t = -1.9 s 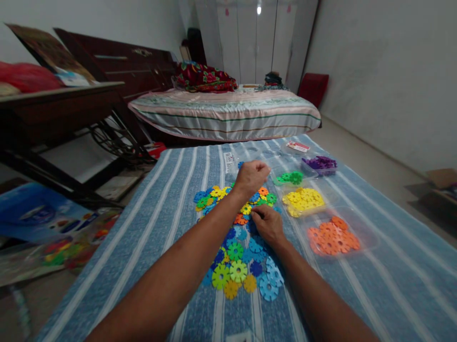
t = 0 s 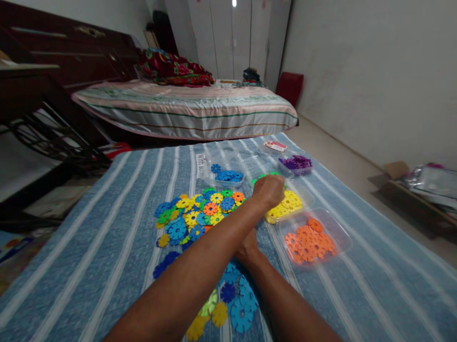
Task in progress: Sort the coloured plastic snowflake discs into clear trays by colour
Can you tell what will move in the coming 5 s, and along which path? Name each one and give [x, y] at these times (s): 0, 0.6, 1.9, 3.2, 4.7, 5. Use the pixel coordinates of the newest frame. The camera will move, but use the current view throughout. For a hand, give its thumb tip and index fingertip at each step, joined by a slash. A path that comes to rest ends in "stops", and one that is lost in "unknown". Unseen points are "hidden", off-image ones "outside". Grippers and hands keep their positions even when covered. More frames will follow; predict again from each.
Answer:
left hand: [279, 187]/[280, 188] [231, 189]/[232, 194] [227, 211]/[225, 212] [213, 201]/[212, 206] [220, 263]/[217, 255] [220, 269]/[211, 263]
right hand: [223, 224]/[222, 226] [225, 225]/[219, 228] [226, 227]/[220, 229] [227, 223]/[223, 225] [235, 213]/[235, 214] [235, 214]/[233, 215]

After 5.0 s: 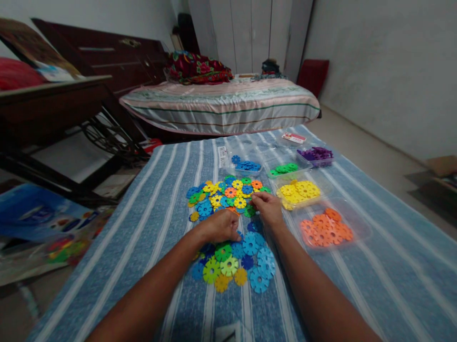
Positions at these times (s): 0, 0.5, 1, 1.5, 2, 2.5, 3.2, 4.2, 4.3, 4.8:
green snowflake disc: [223, 252] [223, 252] [223, 252] [223, 252] [223, 252] [223, 254] [258, 174] hidden hidden hidden
left hand: [239, 241]/[232, 235] [240, 172]/[234, 175] [226, 195]/[223, 197] [194, 231]/[192, 226] [209, 236]/[212, 230] [228, 258]/[225, 248] [260, 167]/[255, 171] [202, 234]/[202, 229] [205, 237]/[206, 231] [222, 244]/[221, 233]

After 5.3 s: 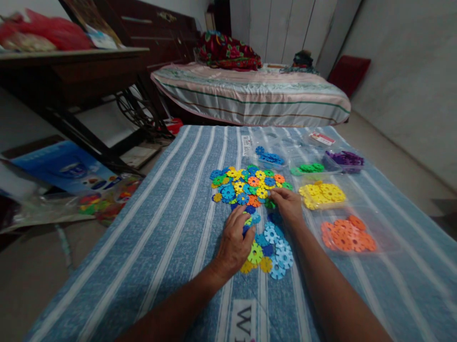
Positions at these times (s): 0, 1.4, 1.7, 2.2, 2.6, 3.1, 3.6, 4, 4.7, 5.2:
clear plastic tray: hidden hidden hidden hidden hidden hidden hidden [255, 134] [259, 134] [246, 119]
small dark blue snowflake disc: hidden [217, 187] [202, 183] [206, 184] [208, 184] [208, 186] [209, 186] [204, 184] hidden hidden
left hand: [250, 226]/[252, 218] [223, 184]/[224, 183] [209, 179]/[209, 177] [212, 181]/[212, 181] [214, 181]/[215, 181] [213, 182]/[215, 181] [215, 182]/[217, 183] [211, 178]/[212, 178] [255, 135]/[256, 132] [245, 129]/[240, 135]
right hand: [271, 191]/[269, 194] [269, 191]/[266, 193] [268, 191]/[266, 192] [267, 191]/[265, 193] [267, 191]/[265, 193] [267, 191]/[264, 193] [266, 192]/[264, 194] [264, 193]/[262, 195] stops

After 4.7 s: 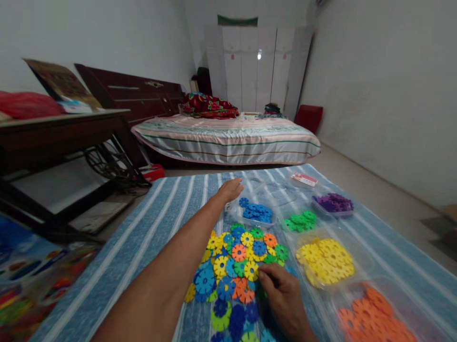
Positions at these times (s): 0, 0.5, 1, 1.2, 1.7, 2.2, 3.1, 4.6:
clear plastic tray: [246, 186] [230, 174] [136, 260] [119, 309] [135, 319] stops
light blue snowflake disc: hidden hidden hidden hidden hidden hidden [164, 289] [156, 308]
left hand: [242, 187]/[243, 182] [231, 182]/[226, 187] [137, 282]/[134, 281] [127, 340]/[128, 332] outside outside [174, 297]/[173, 295] outside
right hand: [261, 273]/[255, 278] [263, 274]/[257, 276] [264, 277]/[260, 275] [265, 279]/[262, 276] [267, 276]/[264, 275] stops

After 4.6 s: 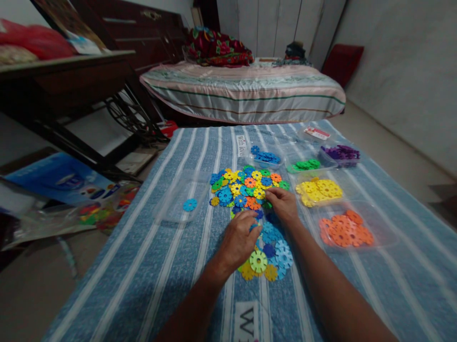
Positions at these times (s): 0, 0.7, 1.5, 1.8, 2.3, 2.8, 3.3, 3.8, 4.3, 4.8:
blue snowflake disc: [254, 226] [243, 218] [241, 216] [241, 215] [239, 216] [238, 217] [237, 217] [236, 216] stops
left hand: [258, 226]/[259, 231] [250, 216]/[251, 219] [247, 215]/[248, 213] [247, 215]/[247, 212] [243, 215]/[244, 210] [241, 216]/[244, 211] [239, 215]/[243, 211] stops

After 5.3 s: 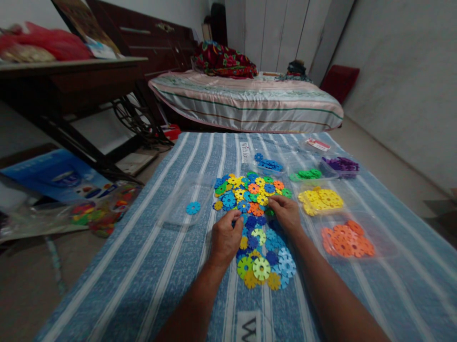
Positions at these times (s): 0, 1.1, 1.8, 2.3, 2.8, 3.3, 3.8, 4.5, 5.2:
blue snowflake disc: [235, 221] [239, 210] hidden hidden hidden hidden hidden hidden hidden
orange snowflake disc: [256, 209] [256, 209] [256, 209] [256, 209] [257, 207] [262, 202] hidden hidden hidden
orange snowflake disc: hidden hidden [249, 207] hidden hidden hidden hidden [250, 205] [279, 200]
left hand: [239, 218]/[242, 215] [244, 208]/[241, 214] [266, 180]/[264, 182] [249, 226]/[251, 219] [260, 212]/[255, 205] [259, 196]/[259, 201] [277, 204]/[282, 206] [250, 208]/[249, 205] [275, 193]/[275, 204]

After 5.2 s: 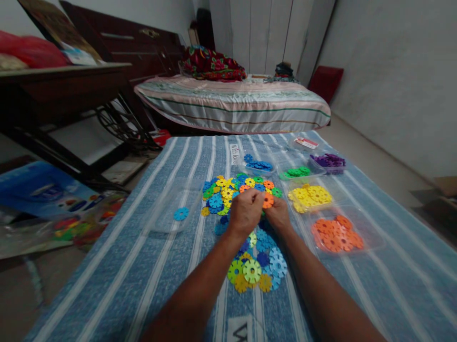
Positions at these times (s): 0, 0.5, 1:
left hand: [263, 194]/[264, 205] [277, 203]/[282, 206] [251, 211]/[253, 205]

